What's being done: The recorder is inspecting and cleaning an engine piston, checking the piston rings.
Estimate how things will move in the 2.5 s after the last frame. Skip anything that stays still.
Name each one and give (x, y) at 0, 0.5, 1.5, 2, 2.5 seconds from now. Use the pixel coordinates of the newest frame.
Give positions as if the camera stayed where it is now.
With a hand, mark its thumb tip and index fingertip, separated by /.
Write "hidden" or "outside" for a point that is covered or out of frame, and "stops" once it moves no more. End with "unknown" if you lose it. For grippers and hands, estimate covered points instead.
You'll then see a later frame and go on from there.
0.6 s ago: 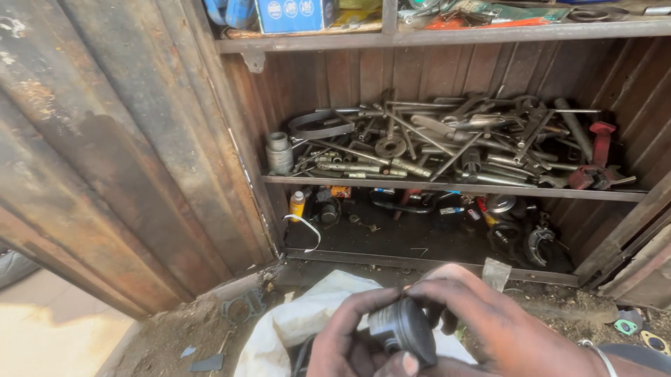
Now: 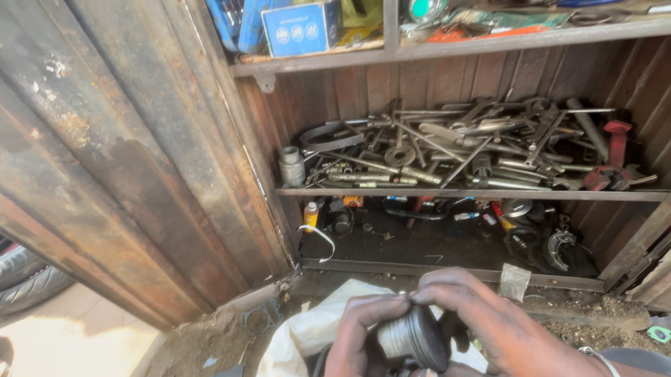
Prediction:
metal engine piston: (413, 337) (406, 342) (402, 358) (397, 357) (402, 359)
left hand: (428, 358)/(401, 309) (402, 354)/(387, 289) (411, 371)/(401, 309) stops
right hand: outside/(420, 298) outside/(417, 310) outside/(424, 321) outside/(421, 325) outside/(430, 328)

